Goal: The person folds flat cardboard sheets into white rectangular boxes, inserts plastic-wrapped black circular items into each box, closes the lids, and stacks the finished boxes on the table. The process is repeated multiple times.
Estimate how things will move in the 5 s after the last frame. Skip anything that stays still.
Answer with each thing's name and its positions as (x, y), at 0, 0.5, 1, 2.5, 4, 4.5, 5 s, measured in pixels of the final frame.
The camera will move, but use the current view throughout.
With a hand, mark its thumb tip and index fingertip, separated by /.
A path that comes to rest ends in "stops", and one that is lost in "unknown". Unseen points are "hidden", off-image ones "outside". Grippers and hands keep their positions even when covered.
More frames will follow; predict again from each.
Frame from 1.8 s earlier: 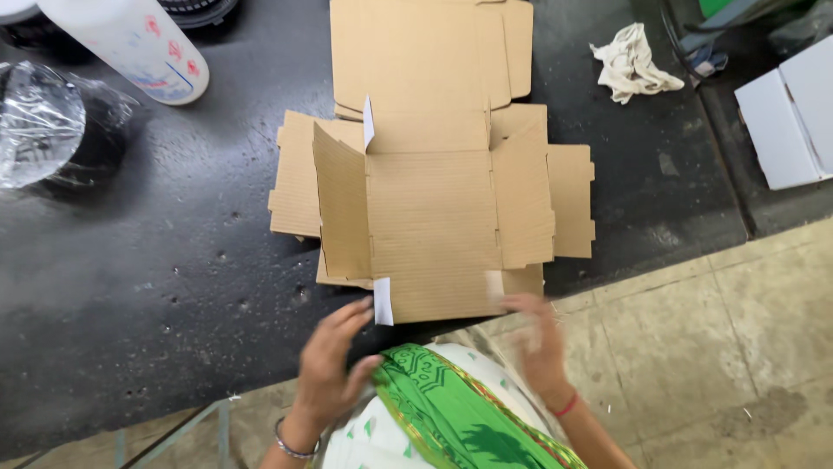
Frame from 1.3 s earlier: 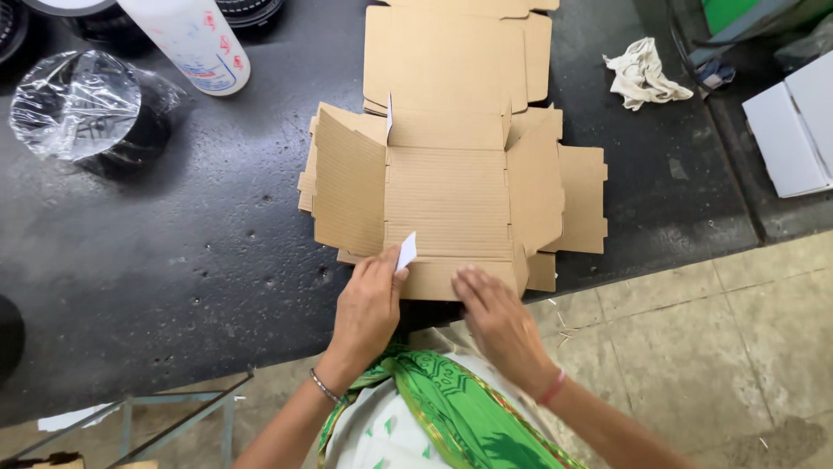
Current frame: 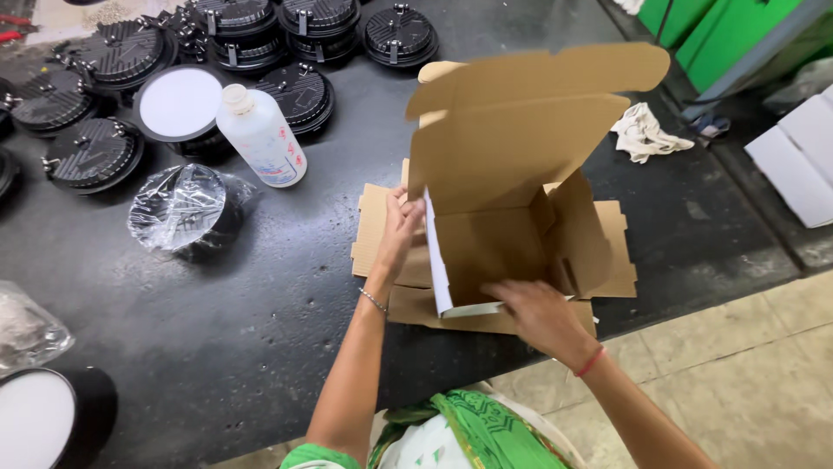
folding cardboard box, white outside and brown inside: (495, 234) (499, 237) (499, 243) (525, 218) (516, 223) (539, 237) (516, 236)
left hand: (420, 200)/(418, 186) (436, 220)/(420, 198) (453, 220)/(422, 194) (493, 283)/(489, 268) (511, 316)/(510, 290) (455, 246)/(469, 242) (529, 307)/(525, 299)
right hand: (504, 307)/(487, 289) (472, 313)/(456, 297) (476, 320)/(470, 315) (522, 297)/(531, 291) (546, 309)/(546, 303) (530, 317)/(522, 294) (611, 276)/(602, 267)

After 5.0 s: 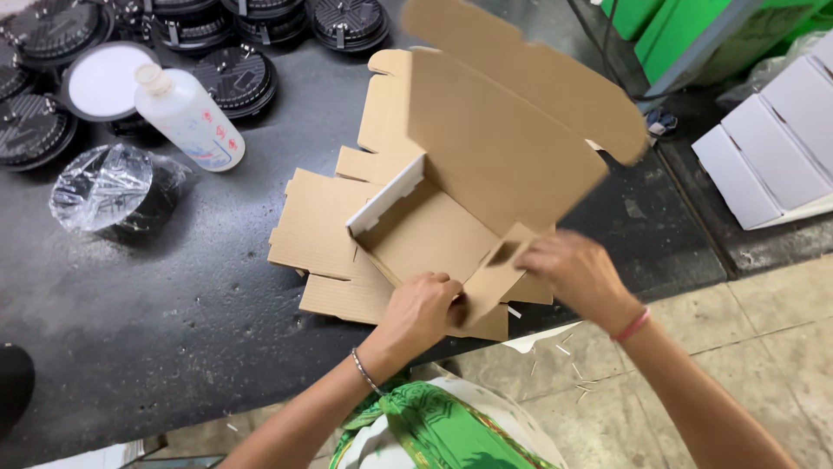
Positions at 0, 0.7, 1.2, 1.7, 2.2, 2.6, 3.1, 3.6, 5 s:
folding cardboard box, white outside and brown inside: (442, 228) (432, 220) (435, 221) (435, 211) (439, 211) (430, 211) (432, 219) (438, 220) (461, 203)
left hand: (449, 300)/(447, 291) (451, 305)/(438, 293) (447, 315)/(442, 305) (432, 284)/(441, 278) (421, 267)/(424, 234) (431, 285)/(428, 248) (431, 289)/(419, 274) (449, 288)/(436, 284) (136, 179)/(108, 171)
right hand: (530, 271)/(522, 262) (507, 282)/(485, 264) (520, 282)/(486, 264) (512, 269)/(488, 269) (473, 221)/(464, 218) (452, 270)/(439, 254) (459, 278)/(451, 261) (470, 291)/(473, 271) (490, 267)/(487, 257)

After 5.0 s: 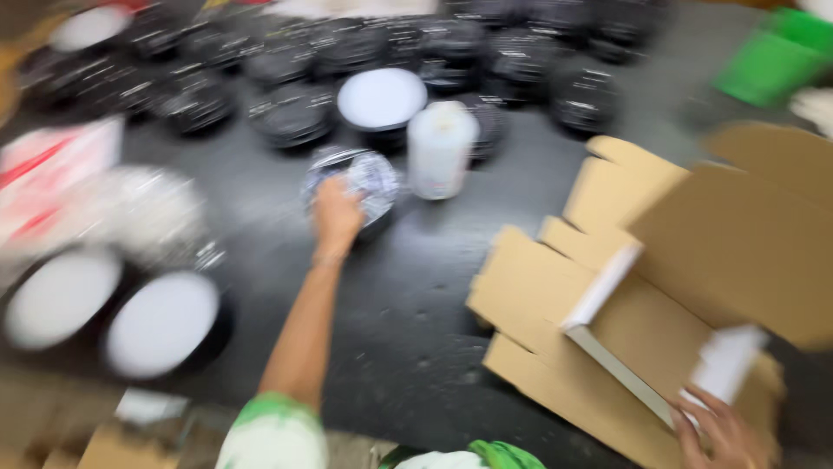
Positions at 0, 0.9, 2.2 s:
folding cardboard box, white outside and brown inside: (664, 326) (673, 323) (656, 342)
plastic-wrapped black circular item: (354, 189) (671, 325) hidden
left hand: (365, 189)/(347, 175) (688, 331)/(672, 307) (619, 288)/(627, 274)
right hand: (673, 406)/(673, 393) (815, 464)/(819, 448) (731, 422)/(747, 374)

